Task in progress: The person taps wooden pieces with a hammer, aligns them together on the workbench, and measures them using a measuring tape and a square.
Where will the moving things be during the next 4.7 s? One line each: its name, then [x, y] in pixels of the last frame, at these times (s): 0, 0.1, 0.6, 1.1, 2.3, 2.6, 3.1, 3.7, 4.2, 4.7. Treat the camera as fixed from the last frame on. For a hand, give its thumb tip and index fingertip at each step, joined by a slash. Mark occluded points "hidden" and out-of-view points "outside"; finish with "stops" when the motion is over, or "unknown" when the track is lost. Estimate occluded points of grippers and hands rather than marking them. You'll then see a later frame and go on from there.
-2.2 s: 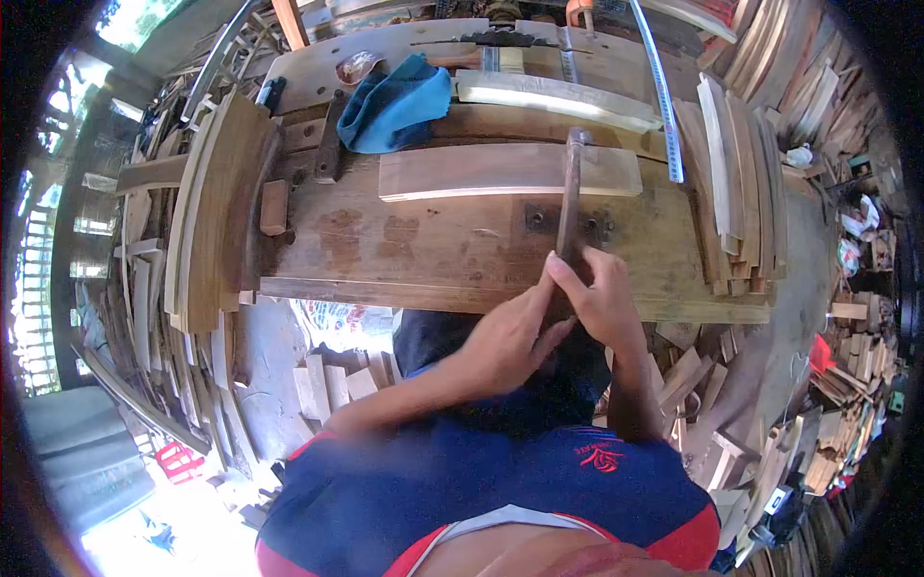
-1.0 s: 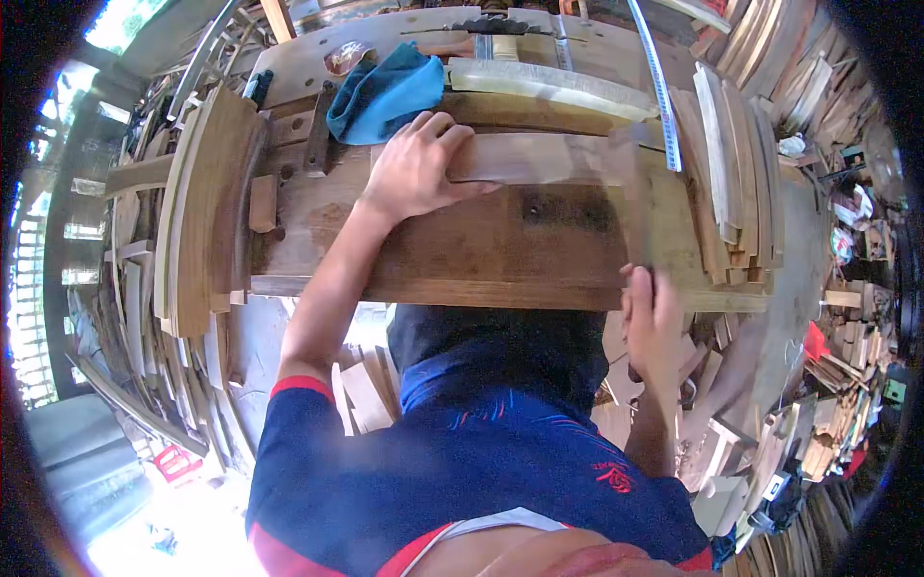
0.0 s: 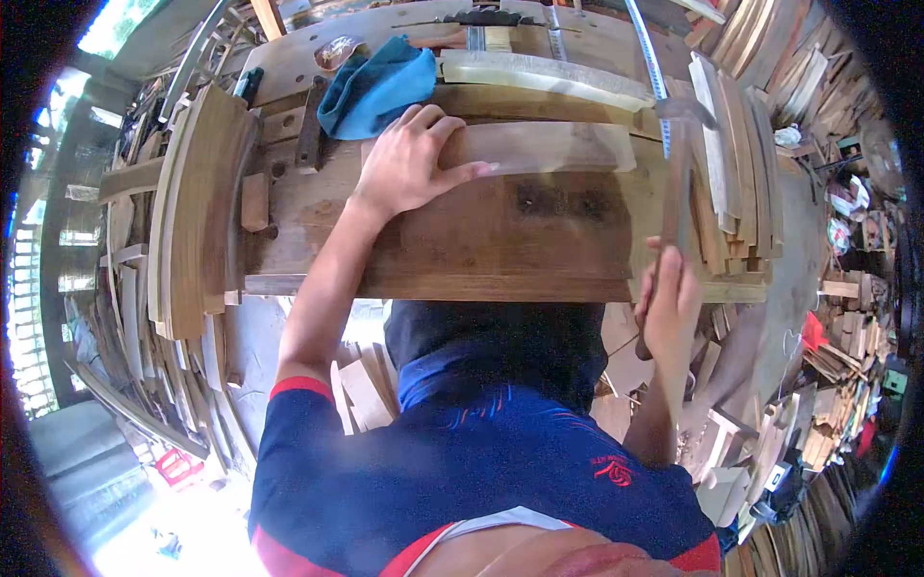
claw hammer: [676, 205] [646, 215] [663, 231] [642, 215] [641, 146] [636, 141] [616, 145] [611, 148] [674, 169] [668, 256]
wide curved wooden board: [500, 147] [498, 146] [501, 152] [499, 149] [495, 163] [494, 163] [489, 163] [489, 165] [491, 163] [495, 155]
left hand: [485, 169]/[457, 126] [487, 169]/[457, 126] [486, 167]/[465, 129] [484, 165]/[468, 127] [461, 165]/[440, 137] [466, 168]/[441, 138] [461, 169]/[436, 136] [453, 165]/[434, 135] [462, 168]/[433, 142] [468, 166]/[436, 142]
right hand: [665, 247]/[640, 256] [655, 242]/[635, 251] [666, 280]/[667, 277] [644, 267]/[627, 264] [618, 205]/[629, 182] [618, 199]/[628, 179] [614, 200]/[630, 186] [613, 206]/[633, 193] [671, 194]/[648, 194] [654, 284]/[650, 272]

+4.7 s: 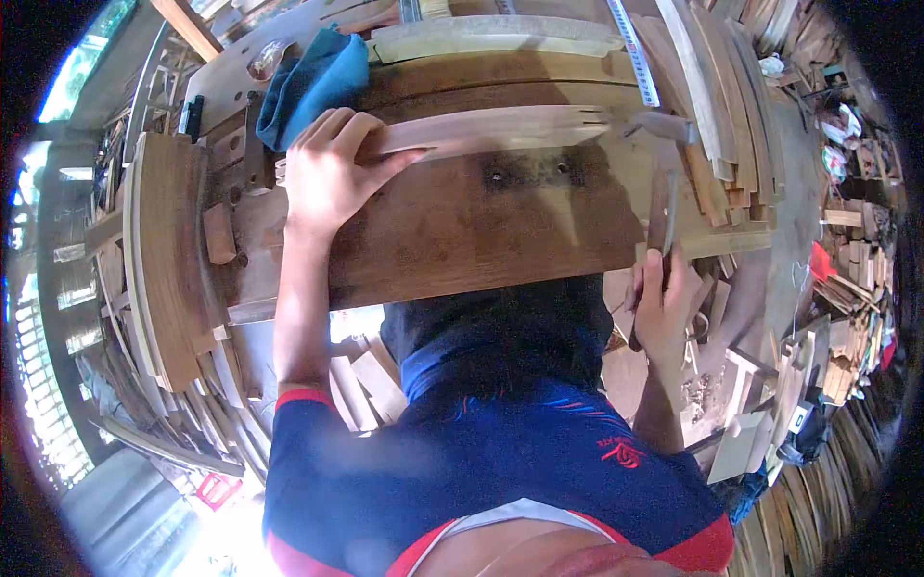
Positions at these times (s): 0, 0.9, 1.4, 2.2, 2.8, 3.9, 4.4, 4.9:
claw hammer: [661, 216] [628, 186] [624, 177] [694, 172] [601, 171] [540, 165] stops
wide curved wooden board: [445, 136] [446, 132] [446, 131] [445, 139] [378, 167] [226, 227] stops
small wooden block: [219, 234] [219, 234] [219, 234] [219, 234] [219, 234] hidden hidden [195, 212]
left hand: [416, 153]/[375, 136] [418, 150]/[382, 130] [422, 154]/[383, 134] [421, 163]/[384, 141] [361, 230]/[325, 227] [180, 237]/[178, 203] [204, 280]/[200, 204] [192, 243]/[186, 187]
right hand: [649, 250]/[644, 235] [602, 217]/[608, 220] [597, 211]/[618, 212] [663, 198]/[645, 192] [591, 205]/[606, 175] [522, 193]/[532, 157] stops

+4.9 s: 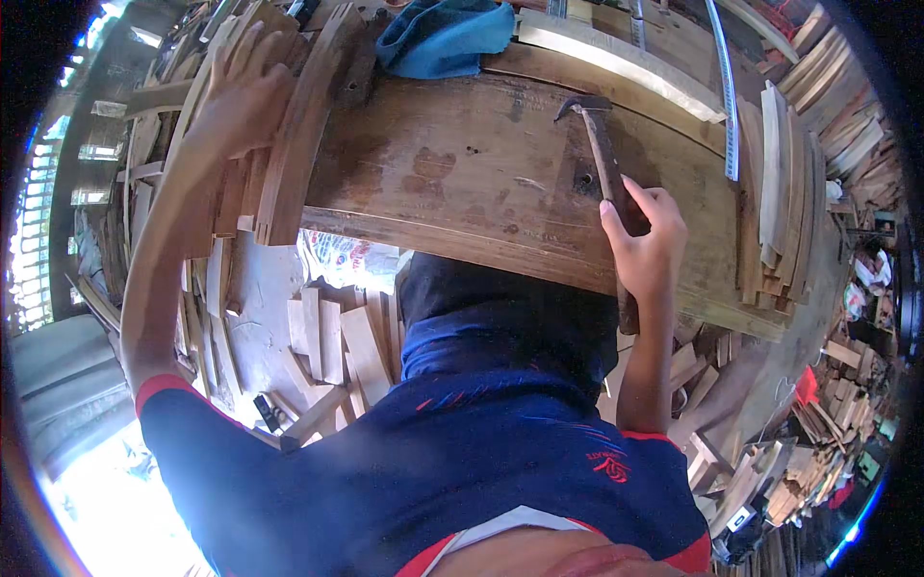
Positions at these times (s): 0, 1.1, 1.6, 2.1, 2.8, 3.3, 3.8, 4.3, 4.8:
claw hammer: [612, 190] hidden [611, 187] [651, 205] [684, 226] stops
small wooden block: [277, 94] [410, 171] [410, 171] [410, 171] [401, 138] [394, 101] stops
pale tenoned wooden slat: [772, 170] [772, 170] [772, 170] [772, 170] [774, 160] [764, 162] [769, 166] [761, 161] [764, 132]
brown tenoned wooden slat: [793, 185] [793, 185] [793, 185] [793, 185] [791, 176] [779, 176] [784, 180] [778, 172] [785, 145]
tan tenoned wooden slat: [806, 198] [806, 198] [806, 198] [806, 198] [809, 191] [801, 191] [807, 195] [803, 185] [817, 160]
left hand: [262, 122]/[282, 65] [284, 116]/[278, 85] [306, 125]/[295, 99] [381, 154]/[363, 114] [404, 150]/[408, 109] [400, 117]/[399, 76] stops

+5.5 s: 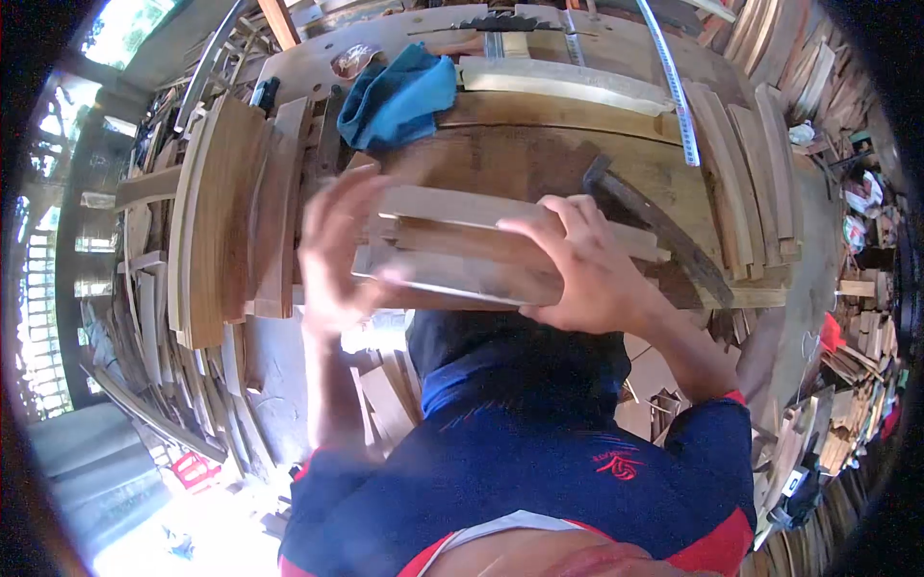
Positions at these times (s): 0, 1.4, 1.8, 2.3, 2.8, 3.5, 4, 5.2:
claw hammer: [660, 225] [748, 159] [741, 143] [745, 180] stops
pale tenoned wooden slat: [469, 280] [516, 271] [535, 254] [542, 249] [549, 249] [550, 250] stops
brown tenoned wooden slat: [498, 245] [522, 239] [538, 222] [543, 217] [550, 215] [554, 215] stops
tan tenoned wooden slat: [520, 218] [525, 208] [540, 191] [545, 185] [549, 184] [550, 184] stops
left hand: [416, 267]/[385, 181] [495, 286]/[499, 178] [522, 272]/[519, 164] [409, 195]/[408, 150] [400, 193]/[399, 131] [455, 274]/[416, 226] [433, 216]/[412, 204] [364, 189]/[387, 124]
right hand: [533, 300]/[510, 220] [727, 115]/[741, 108] [736, 145]/[751, 152] [705, 226]/[693, 173] [711, 221]/[676, 169] [665, 287]/[683, 258] [669, 270]/[679, 256] [733, 226]/[695, 163]

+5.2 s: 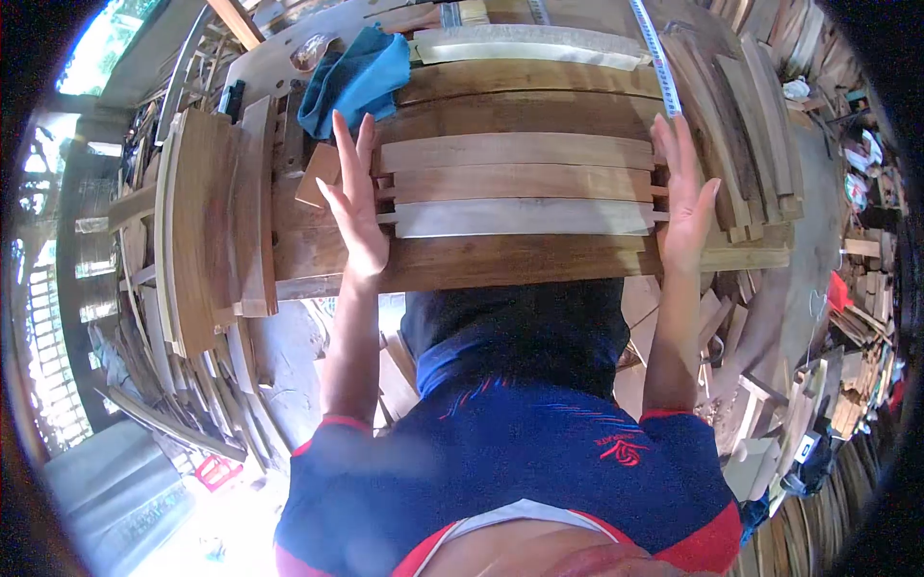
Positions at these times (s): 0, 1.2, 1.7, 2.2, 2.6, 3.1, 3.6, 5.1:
tan tenoned wooden slat: [517, 150] [515, 136] [519, 121] [524, 140] stops
measuring tape strip: [651, 39] [651, 39] [651, 39] [651, 39] [651, 39] [649, 28] outside [799, 91]
left hand: [313, 183]/[338, 112] [367, 173]/[370, 147] [423, 167]/[385, 113] [429, 156]/[418, 134] [432, 156]/[422, 132] [446, 213]/[409, 138] [440, 200]/[408, 135] [438, 192]/[412, 142]
right hand: [723, 182]/[676, 116] [728, 178]/[686, 123] [697, 164]/[676, 119] [658, 151]/[675, 129] [642, 153]/[650, 132] [676, 98]/[679, 92] [710, 106]/[702, 94] [881, 341]/[875, 339]

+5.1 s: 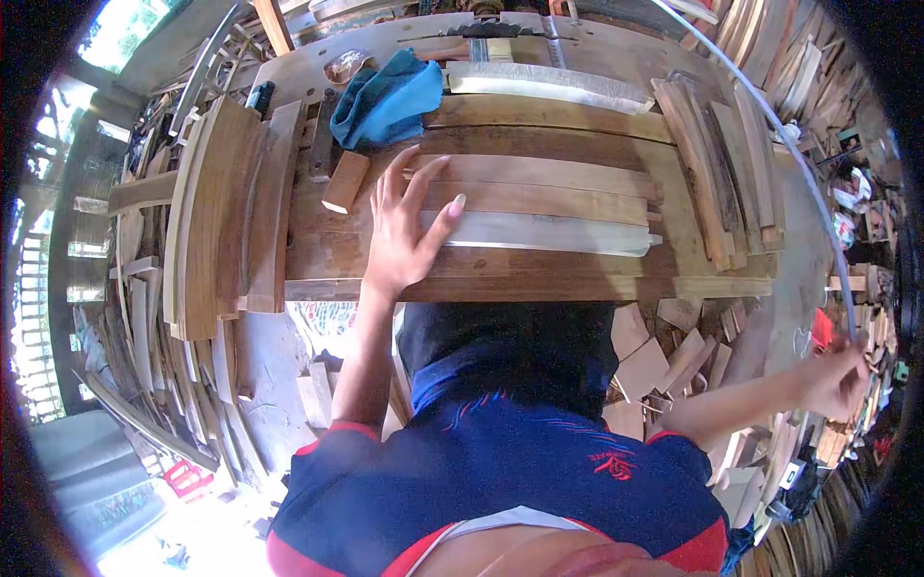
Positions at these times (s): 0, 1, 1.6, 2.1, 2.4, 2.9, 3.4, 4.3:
measuring tape strip: [780, 130] [862, 232] [675, 112] [576, 247] [569, 222] [578, 211] [586, 184] [663, 195]
left hand: [462, 207]/[442, 160] [462, 206]/[442, 161] [416, 184]/[375, 138] [301, 206]/[331, 185] [323, 203]/[349, 193] [315, 206]/[349, 193] [339, 194]/[376, 178] [460, 192]/[493, 182]
right hand: [860, 343]/[855, 342] [853, 440]/[853, 438] [833, 356]/[826, 352] [823, 311]/[819, 313] [820, 274]/[813, 271] [832, 257]/[825, 247] [784, 271]/[770, 261] [694, 195]/[686, 203]

